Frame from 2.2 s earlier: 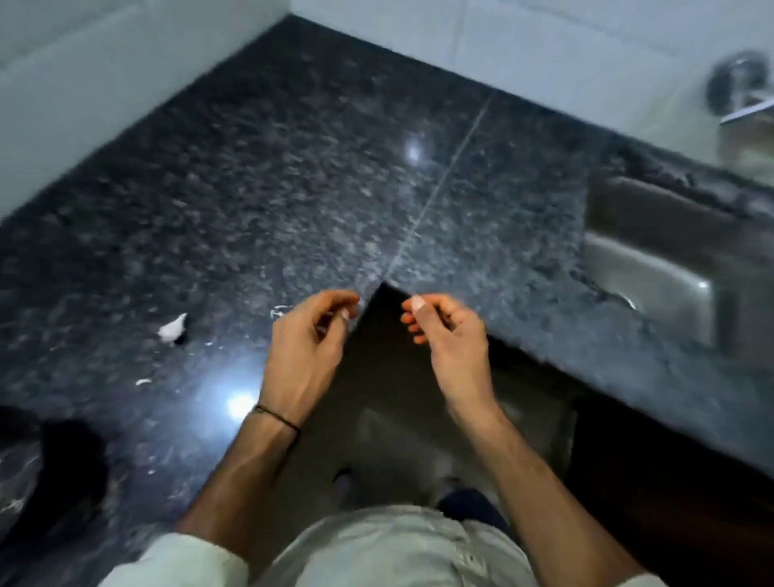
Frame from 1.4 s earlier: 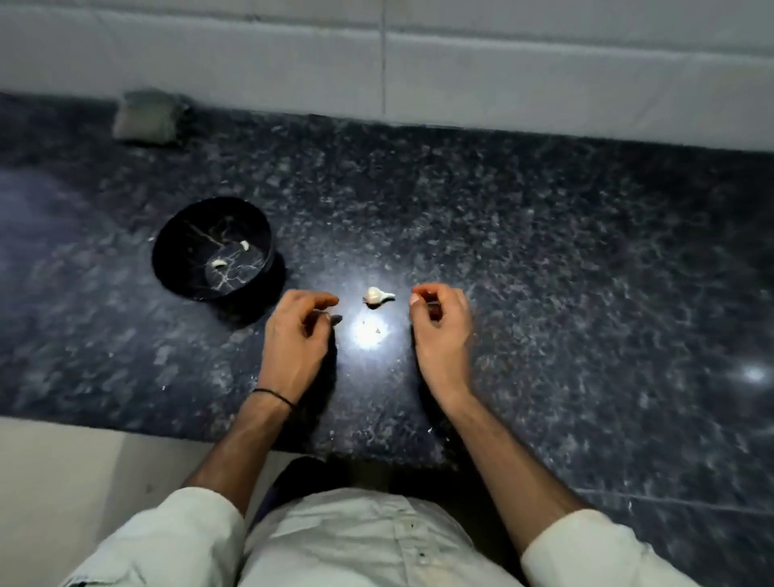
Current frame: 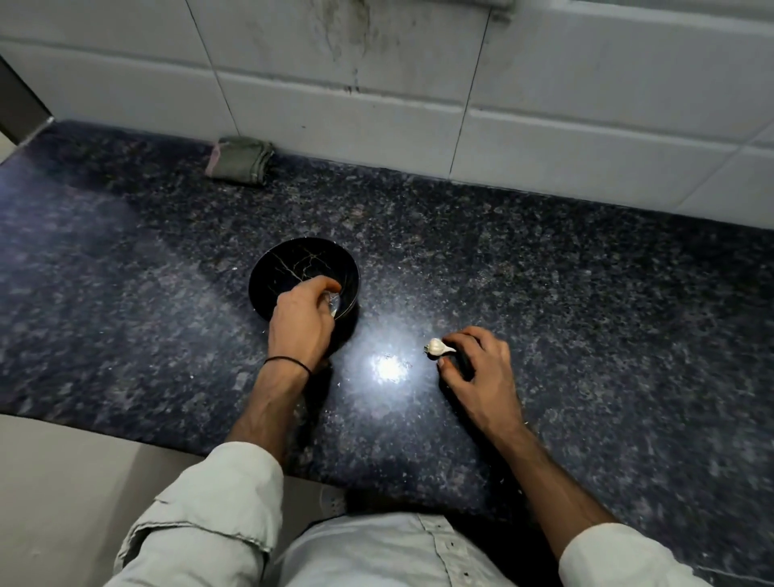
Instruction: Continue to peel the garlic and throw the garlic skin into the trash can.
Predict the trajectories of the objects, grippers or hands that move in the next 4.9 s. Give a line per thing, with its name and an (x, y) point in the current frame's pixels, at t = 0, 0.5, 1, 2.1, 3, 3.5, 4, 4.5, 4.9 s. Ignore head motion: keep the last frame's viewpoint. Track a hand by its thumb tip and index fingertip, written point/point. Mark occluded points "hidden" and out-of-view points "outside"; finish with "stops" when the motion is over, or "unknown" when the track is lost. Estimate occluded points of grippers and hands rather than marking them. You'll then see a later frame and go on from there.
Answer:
small white garlic bulb: (437, 347) (442, 337) (475, 330) (470, 308) (470, 305) (475, 303) (475, 308) (458, 324) (451, 332)
peeled garlic clove: (328, 297) (333, 315) stops
small garlic clove: hidden hidden hidden hidden hidden hidden hidden (506, 313) (495, 351)
left hand: (320, 299)/(339, 288) (417, 352)/(424, 339) (462, 334)/(468, 313) (464, 316)/(472, 292) (464, 313)/(471, 294) (471, 314)/(475, 294) (471, 317)/(476, 293) (457, 329)/(463, 311) (455, 340)/(454, 329)
right hand: (443, 362)/(445, 342) (438, 342)/(435, 334) (488, 327)/(478, 327) (481, 318)/(475, 307) (480, 313)/(475, 300) (494, 311)/(480, 294) (489, 306)/(474, 310) (506, 316)/(501, 317) (490, 357)/(494, 351)

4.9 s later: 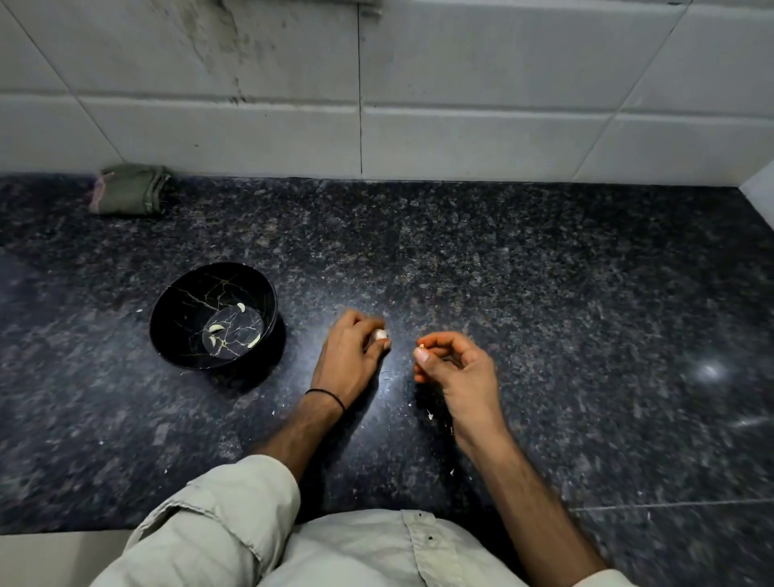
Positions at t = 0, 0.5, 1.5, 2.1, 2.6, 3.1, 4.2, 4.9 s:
small garlic clove: (421, 346) (410, 349) (399, 360) (402, 356) (406, 356) (405, 347) (402, 349) (409, 350)
left hand: (387, 341)/(385, 330) (409, 357)/(415, 347) (394, 366)/(400, 364) (398, 363)/(410, 356) (401, 361)/(415, 363) (398, 348)/(410, 348) (394, 350)/(405, 344) (399, 353)/(412, 348)
right hand: (417, 353)/(419, 346) (410, 346)/(413, 342) (400, 356)/(403, 363) (407, 353)/(408, 356) (420, 346)/(413, 352) (412, 343)/(412, 343) (411, 346)/(406, 354) (414, 352)/(416, 361)

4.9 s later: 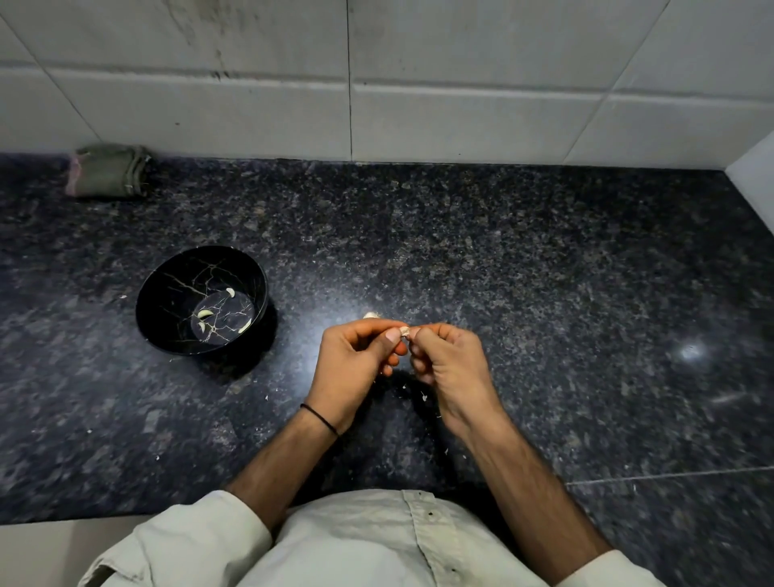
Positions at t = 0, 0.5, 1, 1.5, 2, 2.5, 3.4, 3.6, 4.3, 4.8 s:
left hand: (394, 335)/(407, 330) (389, 337)/(399, 335) (391, 337)/(404, 336) (400, 345)/(404, 345) (391, 349)/(396, 358) (394, 343)/(395, 357) (400, 339)/(397, 348) (399, 335)/(400, 346) (408, 351)/(403, 351) (399, 338)/(403, 344)
right hand: (409, 334)/(411, 342) (399, 339)/(399, 350) (415, 333)/(421, 357) (411, 339)/(409, 346) (406, 341)/(403, 345) (406, 335)/(404, 342) (411, 328)/(403, 344) (413, 326)/(405, 341) stops

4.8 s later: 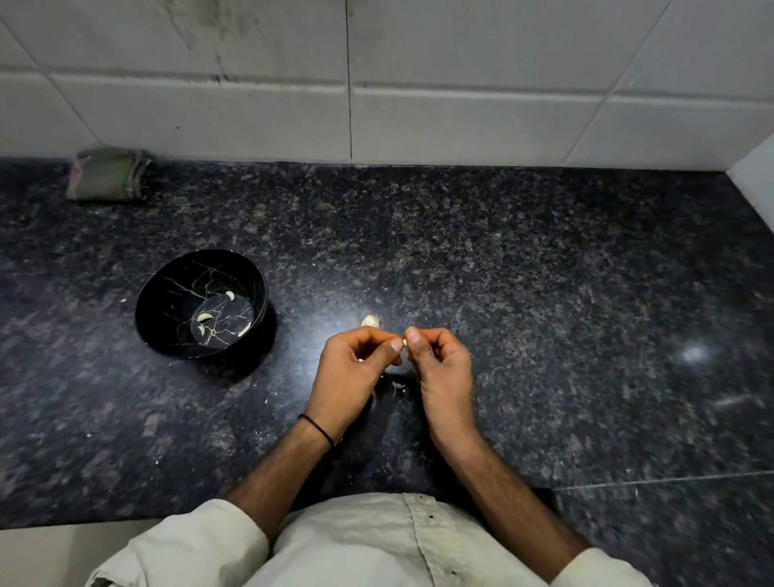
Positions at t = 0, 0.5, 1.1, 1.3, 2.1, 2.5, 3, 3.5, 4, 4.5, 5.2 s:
papery garlic skin scraps: hidden hidden hidden hidden hidden (422, 331) (400, 386) stops
left hand: (398, 341)/(402, 348) (386, 335)/(393, 345) (390, 343)/(397, 348) (387, 329)/(391, 348) (390, 339)/(396, 346) (388, 338)/(391, 349) (389, 343)/(393, 342) (385, 340)/(390, 342) (385, 341)/(389, 341) (385, 345)/(395, 341) (389, 348)/(399, 341)
right hand: (412, 330)/(407, 341) (393, 346)/(396, 331) (403, 342)/(398, 343) (401, 344)/(399, 339) (405, 345)/(397, 346) (427, 340)/(420, 345) (408, 343)/(406, 338) (407, 343)/(400, 345) (402, 347)/(398, 349) (405, 345)/(400, 351) (418, 342)/(411, 351)

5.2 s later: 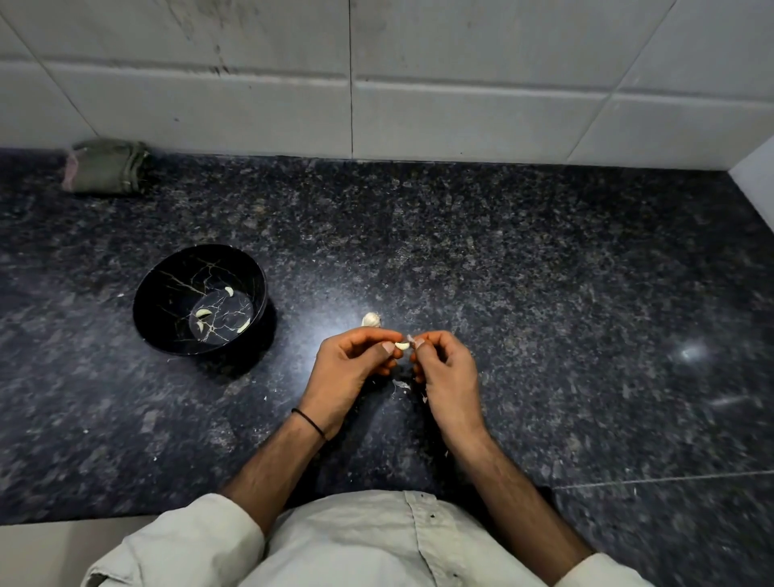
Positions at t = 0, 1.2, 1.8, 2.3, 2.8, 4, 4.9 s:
small garlic clove: (402, 346) (395, 351) (407, 349) (401, 351) (369, 350) (332, 343) (332, 343)
left hand: (389, 346)/(400, 338) (392, 350)/(393, 344) (392, 342)/(390, 366) (401, 355)/(408, 351) (373, 357)/(370, 355) (356, 394)/(367, 388) (386, 409)/(398, 401)
right hand: (419, 340)/(411, 349) (400, 347)/(396, 346) (416, 340)/(414, 355) (409, 337)/(405, 356) (408, 348)/(404, 354) (415, 408)/(407, 398) (451, 420)/(422, 407)

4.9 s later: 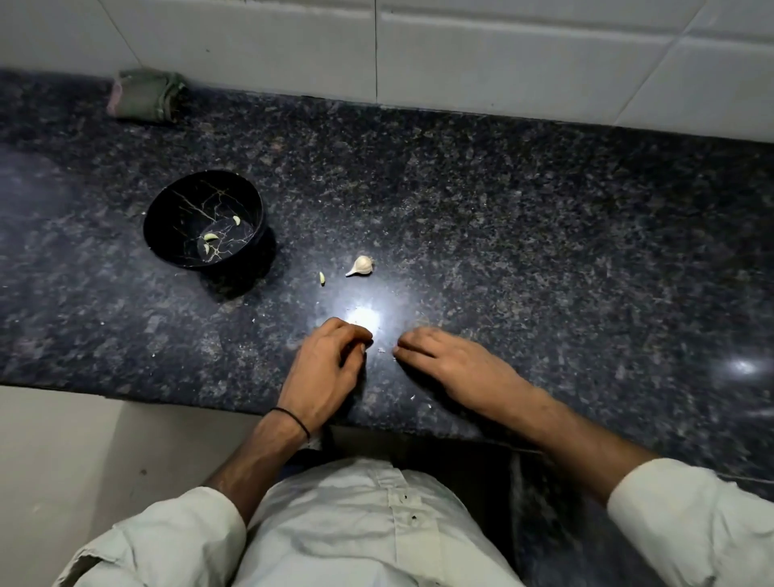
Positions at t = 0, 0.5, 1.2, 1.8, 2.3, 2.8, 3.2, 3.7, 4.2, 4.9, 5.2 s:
papery garlic skin scraps: hidden hidden (454, 344) outside outside outside hidden hidden hidden hidden hidden
left hand: (359, 346)/(372, 340) (372, 346)/(383, 340) (380, 322)/(398, 322) outside outside outside outside outside outside outside outside
right hand: (419, 365)/(396, 350) (445, 363)/(431, 356) (454, 348)/(460, 338) outside outside outside outside outside outside outside outside

